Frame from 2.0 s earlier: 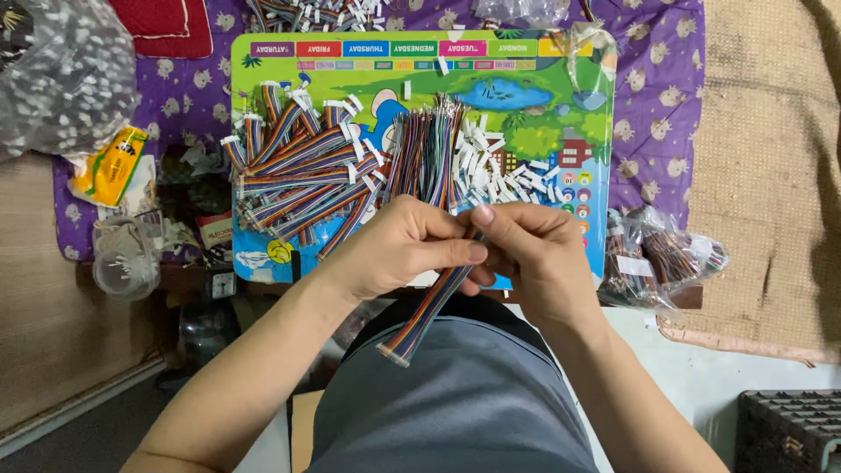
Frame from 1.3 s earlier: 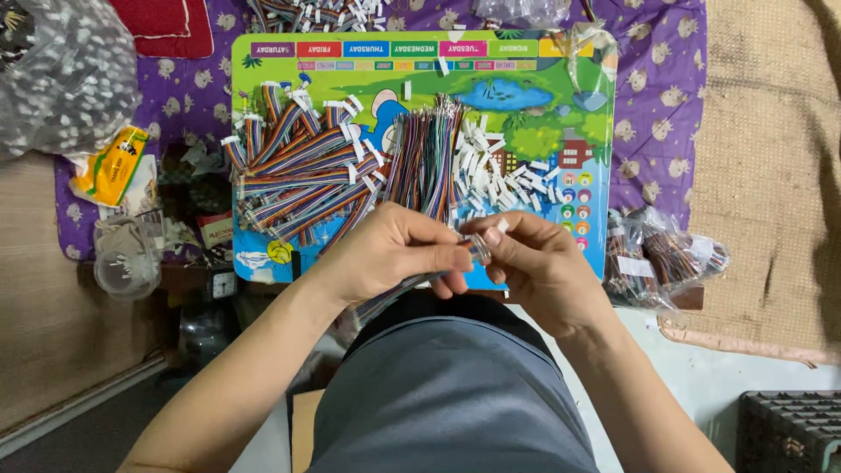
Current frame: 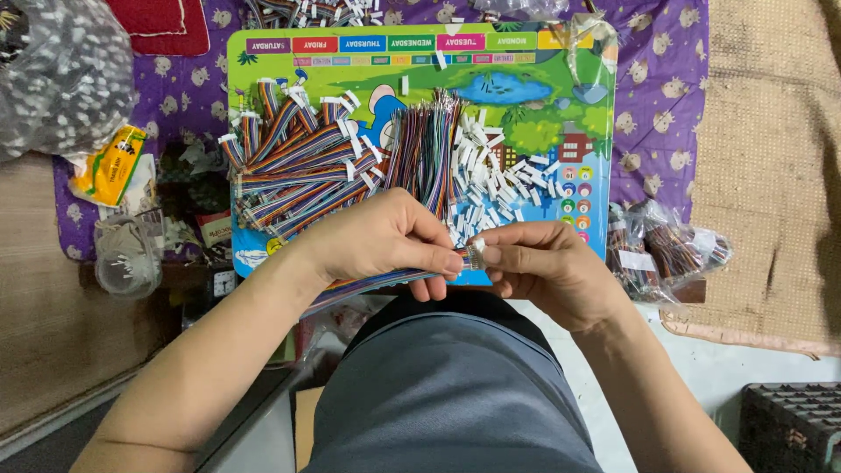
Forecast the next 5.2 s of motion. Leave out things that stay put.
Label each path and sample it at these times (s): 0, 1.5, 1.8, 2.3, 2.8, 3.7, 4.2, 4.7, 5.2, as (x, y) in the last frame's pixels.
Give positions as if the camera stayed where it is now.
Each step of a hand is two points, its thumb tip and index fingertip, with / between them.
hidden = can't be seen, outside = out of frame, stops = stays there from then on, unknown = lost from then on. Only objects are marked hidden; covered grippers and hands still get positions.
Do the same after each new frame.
left hand: (458, 272)/(456, 280) (445, 268)/(452, 273) (449, 270)/(454, 275) (448, 267)/(455, 270) (449, 268)/(450, 274) (444, 255)/(456, 266) (448, 252)/(459, 258) (454, 248)/(457, 263) (453, 239)/(429, 264)
right hand: (489, 259)/(477, 243) (474, 262)/(468, 250) (478, 259)/(474, 252) (470, 257)/(471, 251) (470, 260)/(471, 253) (465, 255)/(466, 249) (471, 251)/(470, 245) stops

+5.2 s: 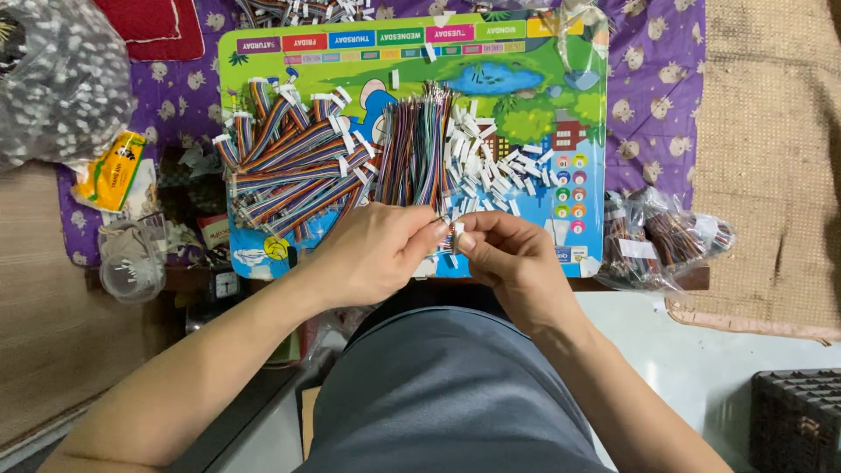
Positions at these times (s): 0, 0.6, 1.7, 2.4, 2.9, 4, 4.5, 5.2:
rainbow ribbon cable: (378, 265) (384, 252) (383, 250) (377, 260) (394, 227) (381, 224) (376, 225) (394, 226)
left hand: (439, 226)/(417, 252) (437, 223)/(439, 226) (442, 223)/(449, 235) (436, 235)/(428, 253) (438, 224)/(443, 217) (443, 218)/(429, 231) (445, 219)/(432, 216) (435, 222)/(428, 222)
right hand: (459, 239)/(457, 231) (465, 235)/(462, 229) (464, 236)/(464, 229) (448, 240)/(451, 238) (470, 227)/(467, 226) (465, 231)/(462, 223) (460, 231)/(461, 227) (467, 227)/(469, 219)

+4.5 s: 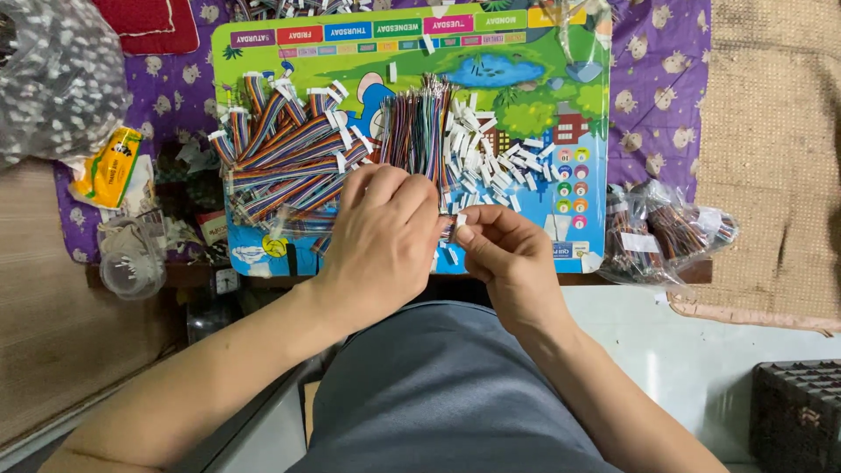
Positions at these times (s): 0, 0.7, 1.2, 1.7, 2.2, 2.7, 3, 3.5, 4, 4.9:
rainbow ribbon cable: (374, 225) (393, 224) (394, 230) (395, 223) (382, 208) (383, 198) (381, 204) (380, 217) (382, 225) (387, 227)
white plastic connector housing: (460, 223) (468, 217) (462, 216) (463, 214) (470, 208) (473, 207) (468, 209) (463, 212) (460, 219) (457, 226)
left hand: (444, 218)/(430, 216) (434, 221)/(427, 221) (440, 225)/(429, 230) (441, 224)/(437, 229) (444, 210)/(440, 214) (433, 205)/(432, 209) (433, 209)/(425, 213) (448, 224)/(431, 233) (441, 227)/(422, 233) (434, 243)/(435, 232)
right hand: (460, 229)/(461, 225) (467, 225)/(469, 217) (462, 222)/(463, 218) (463, 221)/(462, 216) (471, 217)/(465, 210) (472, 215)/(471, 210) (470, 217)/(469, 212) (463, 220)/(464, 215) (461, 226)/(462, 222) (456, 234)/(458, 227)

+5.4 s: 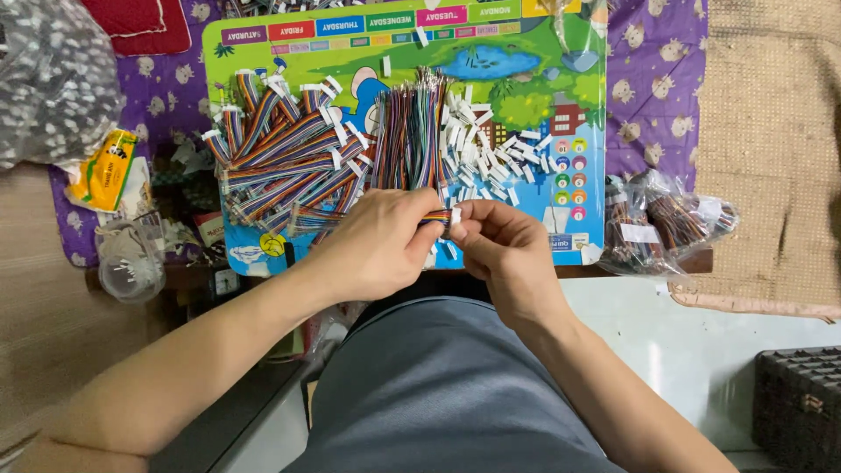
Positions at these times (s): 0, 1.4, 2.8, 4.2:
rainbow ribbon cable: (368, 221) (370, 229) (293, 154) (293, 154)
white plastic connector housing: (455, 219) (444, 218) (338, 108) (338, 108)
rainbow ribbon cable: hidden hidden (444, 134) (427, 266)
left hand: (435, 228)/(435, 228) (421, 225)/(421, 241) (450, 193)/(448, 215) (466, 232)/(468, 241)
right hand: (451, 228)/(454, 220) (447, 228)/(450, 218) (444, 215)/(449, 236) (473, 190)/(460, 220)

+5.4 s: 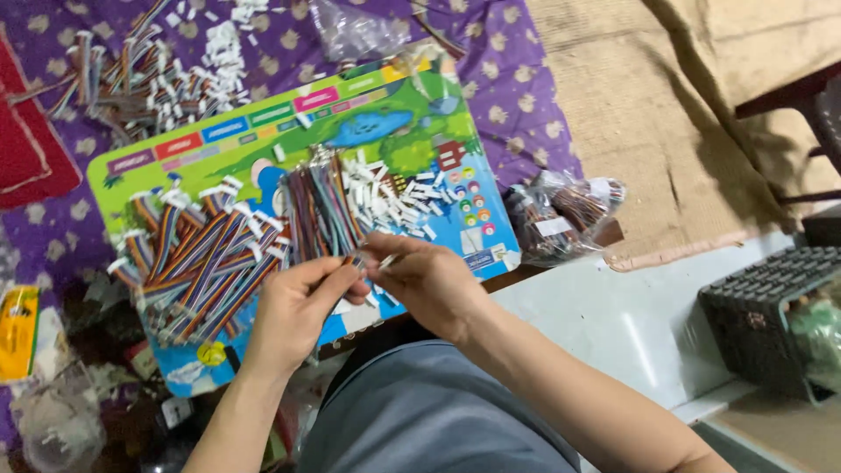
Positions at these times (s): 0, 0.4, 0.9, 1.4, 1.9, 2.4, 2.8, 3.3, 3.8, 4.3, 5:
rainbow ribbon cable: (315, 292) (358, 284) (371, 289) (368, 295) (368, 289) (364, 295) (356, 296) (359, 292) (360, 285) (361, 277) (361, 277)
white plastic connector housing: (386, 261) (423, 256) (449, 262) (447, 268) (445, 264) (443, 266) (440, 264) (441, 263) (440, 258) (440, 249) (439, 247)
left hand: (356, 269)/(364, 287) (403, 282)/(409, 284) (430, 290)/(433, 301) (426, 289)/(428, 299) (422, 284)/(429, 292) (422, 289)/(429, 297) (420, 286)/(425, 296) (420, 288)/(429, 294) (420, 273)/(424, 287) (428, 264)/(429, 283) (417, 246)/(424, 259)
right hand: (386, 268)/(364, 240) (418, 268)/(420, 256) (453, 272)/(441, 262) (457, 276)/(444, 264) (455, 274)/(445, 262) (448, 275)/(444, 267) (446, 273)/(441, 268) (448, 274)/(444, 265) (444, 268)/(442, 260) (438, 255)/(438, 250) (444, 252)/(440, 247)

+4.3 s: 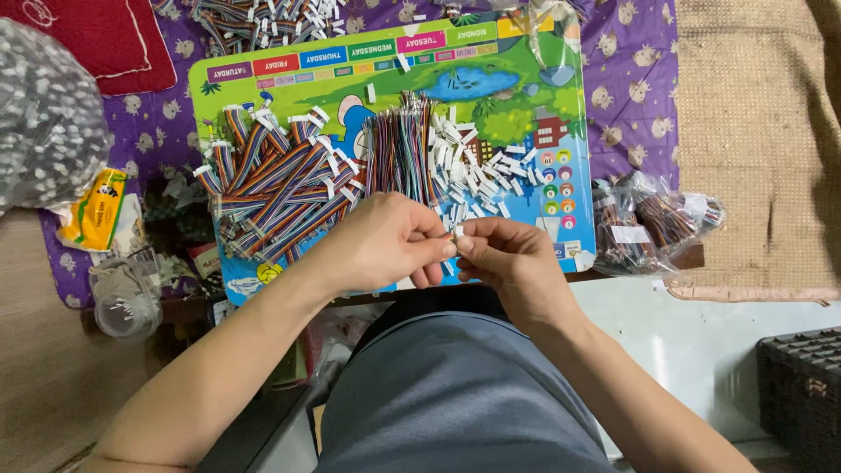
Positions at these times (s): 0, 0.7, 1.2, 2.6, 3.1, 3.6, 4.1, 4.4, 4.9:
rainbow ribbon cable: (376, 263) (377, 263) (375, 272) (391, 252) (394, 250) (373, 244) (374, 235) (376, 249) (328, 230)
white plastic connector housing: (459, 234) (459, 232) (460, 236) (462, 238) (459, 233) (462, 228) (455, 227) (452, 226) (385, 192)
left hand: (447, 252)/(447, 271) (436, 233)/(443, 246) (434, 229)/(438, 244) (435, 257)/(441, 264) (437, 246)/(441, 259) (448, 246)/(435, 252) (439, 242)/(432, 251) (444, 242)/(432, 249) (382, 193)/(380, 199)
right hand: (457, 240)/(457, 235) (464, 239)/(460, 232) (464, 244)/(458, 237) (460, 242)/(458, 238) (460, 239)/(457, 237) (461, 232)/(459, 230) (455, 230)/(452, 230) (450, 230)/(448, 228) (465, 194)/(465, 191)

